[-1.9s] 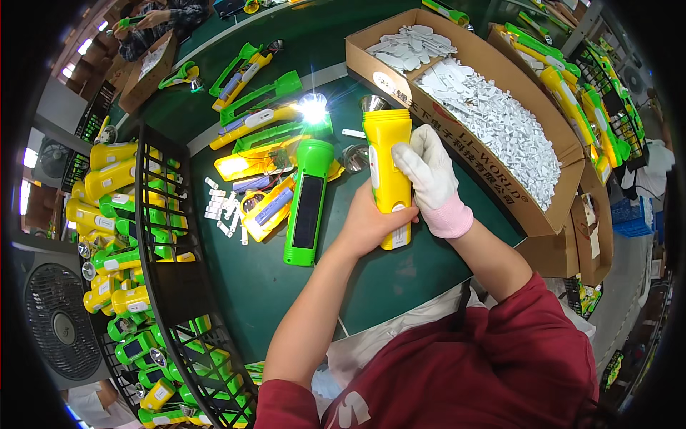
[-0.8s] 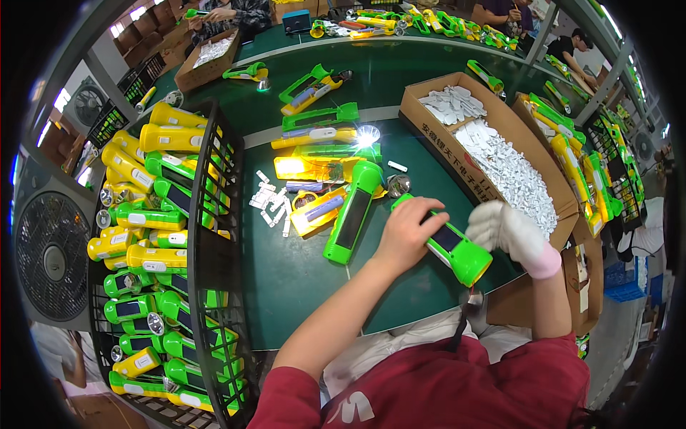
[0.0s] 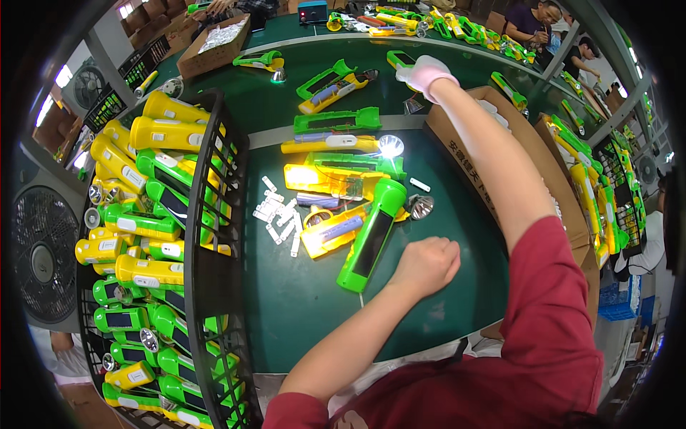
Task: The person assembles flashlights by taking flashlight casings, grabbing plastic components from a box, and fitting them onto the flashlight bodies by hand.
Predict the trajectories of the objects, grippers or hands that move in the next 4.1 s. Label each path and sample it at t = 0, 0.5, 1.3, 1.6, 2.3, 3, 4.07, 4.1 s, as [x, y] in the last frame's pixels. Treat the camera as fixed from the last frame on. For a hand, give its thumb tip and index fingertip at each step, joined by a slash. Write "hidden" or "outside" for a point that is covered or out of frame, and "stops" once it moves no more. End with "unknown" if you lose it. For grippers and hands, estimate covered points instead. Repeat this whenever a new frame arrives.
green and yellow flashlight: [407, 64] [418, 70] [434, 78] stops
green and yellow flashlight: [331, 88] [331, 88] [339, 86] [352, 89] [461, 246] [456, 244] [448, 247] [447, 247]
left hand: [456, 254]/[447, 258] [457, 271]/[449, 265] [459, 263]/[451, 264] [461, 250]/[447, 257] [409, 204]/[448, 213] [409, 204]/[441, 205] [439, 221]/[438, 211] [440, 221]/[438, 211]
right hand: [400, 78]/[414, 79] [393, 71]/[396, 70] [343, 94]/[326, 82] [359, 91]/[345, 77] [456, 273]/[471, 239] [445, 266]/[469, 227] [438, 268]/[450, 225] [438, 267]/[452, 225]

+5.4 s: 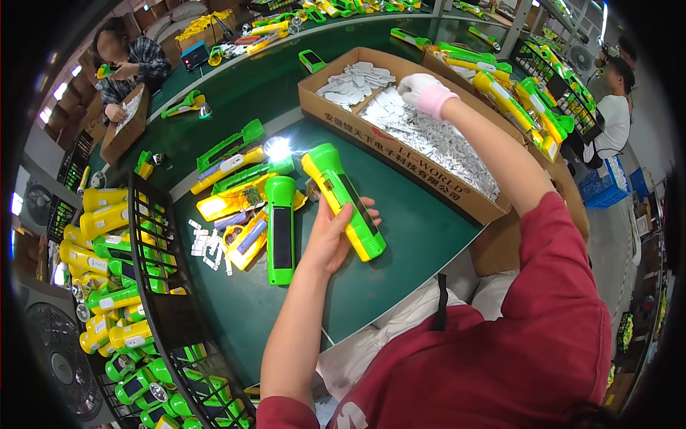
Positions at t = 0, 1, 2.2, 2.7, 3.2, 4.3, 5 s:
green and yellow flashlight: [344, 202] [337, 198] [337, 196] [341, 197] [348, 199] [348, 208] [356, 212]
white oval plastic cover: hidden hidden [351, 195] [341, 184] [346, 190] [346, 189] [356, 198]
left hand: [352, 203]/[346, 186] [334, 201]/[346, 183] [351, 196]/[335, 181] [357, 202]/[342, 184] [356, 204]/[353, 181] [350, 196]/[354, 197] [358, 204]/[364, 198]
right hand: [407, 96]/[402, 93] [372, 75]/[378, 73] [357, 196]/[361, 186] [346, 179]/[341, 167] [349, 184]/[344, 183] [355, 180]/[346, 152] [350, 167]/[357, 163]

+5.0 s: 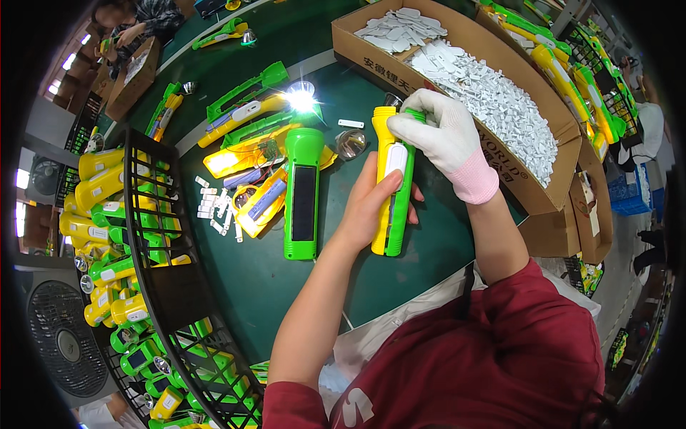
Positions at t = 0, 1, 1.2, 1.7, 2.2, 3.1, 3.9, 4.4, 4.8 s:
green and yellow flashlight: [396, 180] [406, 171] [405, 172] [394, 170] [372, 164] [386, 161] [361, 153] [368, 158] [370, 161]
white oval plastic cover: [397, 163] hidden hidden hidden hidden [366, 138] [337, 135] [349, 139] [351, 140]
left hand: [399, 171]/[404, 162] [421, 199]/[385, 142] [418, 198]/[384, 141] [410, 184]/[385, 153] [371, 165]/[379, 145] [365, 156]/[392, 144] [331, 149]/[363, 136] [344, 152]/[372, 142] [347, 153]/[375, 146]
right hand: [395, 124]/[401, 120] [437, 132]/[382, 103] [434, 125]/[387, 99] [380, 122]/[371, 125] [428, 182]/[429, 165] [478, 80]/[479, 71] [375, 134]/[369, 131] [381, 133]/[376, 126] [378, 135]/[376, 96]

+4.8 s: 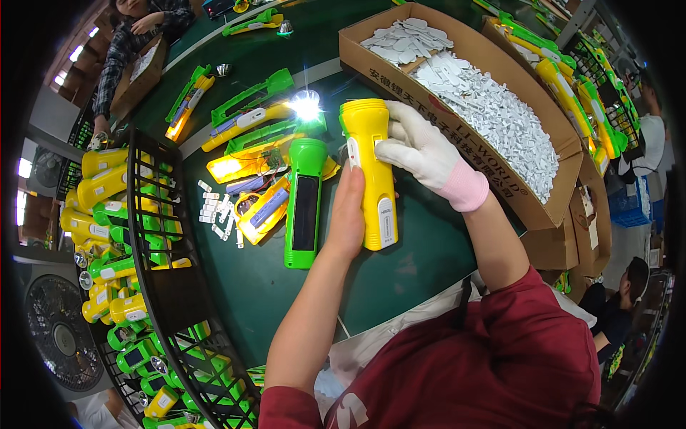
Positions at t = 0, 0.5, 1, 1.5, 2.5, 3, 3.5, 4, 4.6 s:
green and yellow flashlight: [372, 174] [371, 176] [371, 176] [371, 176] [418, 196] [346, 100] [289, 39] [309, 35] [309, 35]
green and yellow flashlight: [253, 24] [253, 24] [253, 24] [253, 24] [253, 24] [253, 24] [253, 24] [221, 19] [207, 4]
white oval plastic cover: [354, 152] [352, 157] [350, 159] [352, 158] [424, 218] [352, 120] hidden hidden hidden
left hand: [349, 165]/[377, 158] [350, 167]/[376, 162] [354, 171]/[373, 156] [355, 171]/[368, 154] [403, 203]/[427, 179] [401, 193]/[386, 186] [420, 206]/[406, 211] [420, 207]/[417, 202] [418, 202]/[409, 207]
right hand: [380, 148]/[380, 109] [369, 145]/[357, 119] [369, 138]/[356, 117] [375, 136]/[360, 114] [508, 221]/[519, 166] [386, 141]/[394, 99] [290, 54]/[299, 45] [278, 19]/outside outside

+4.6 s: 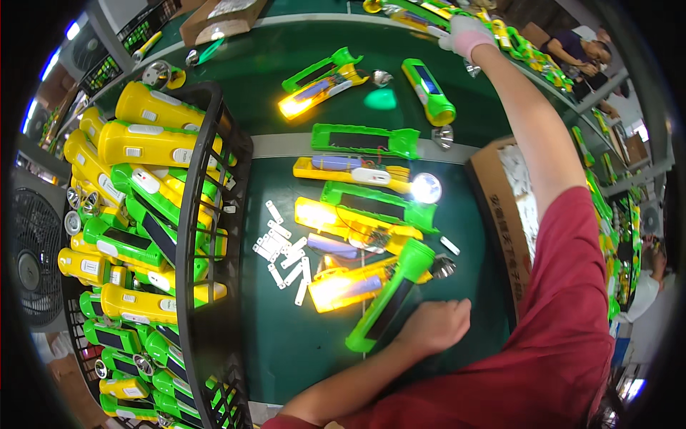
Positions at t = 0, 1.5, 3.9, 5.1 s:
green and yellow flashlight: [427, 18] [466, 327] [465, 320] [474, 319]
white oval plastic cover: hidden hidden [504, 272] [472, 290]
left hand: [465, 315]/[458, 316] [443, 263]/[464, 260] [458, 296]/[455, 268] [467, 302]/[462, 260]
right hand: [443, 42]/[456, 30] [455, 326]/[481, 282] [506, 285]/[491, 278] [478, 290]/[477, 276]

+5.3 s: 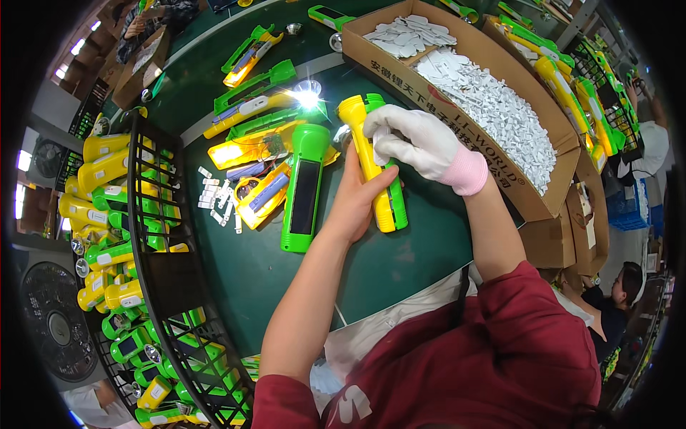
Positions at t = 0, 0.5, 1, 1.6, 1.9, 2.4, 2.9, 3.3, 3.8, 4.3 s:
green and yellow flashlight: [375, 163] [383, 172] [388, 178] [363, 172] [360, 182] [379, 176] [398, 183] [361, 169] [377, 174] [379, 173]
white oval plastic cover: [381, 148] [384, 153] [390, 159] [343, 152] [350, 154] [360, 157] [389, 169] [345, 153] [366, 158] [369, 157]
left hand: [396, 169]/[374, 133] [389, 160]/[390, 145] [393, 163]/[400, 156] [329, 149]/[389, 155] [328, 148]/[377, 188] [353, 149]/[402, 162] [424, 217]/[424, 182] [377, 190]/[381, 161] [394, 198]/[395, 173] [398, 196]/[397, 170]
right hand: [385, 147]/[376, 134] [391, 124]/[385, 107] [388, 125]/[399, 122] [392, 114]/[389, 134] [401, 100]/[383, 110] [386, 115]/[364, 139] [397, 109]/[369, 123] [417, 190]/[419, 182] [471, 101]/[465, 88] [470, 98]/[468, 95]

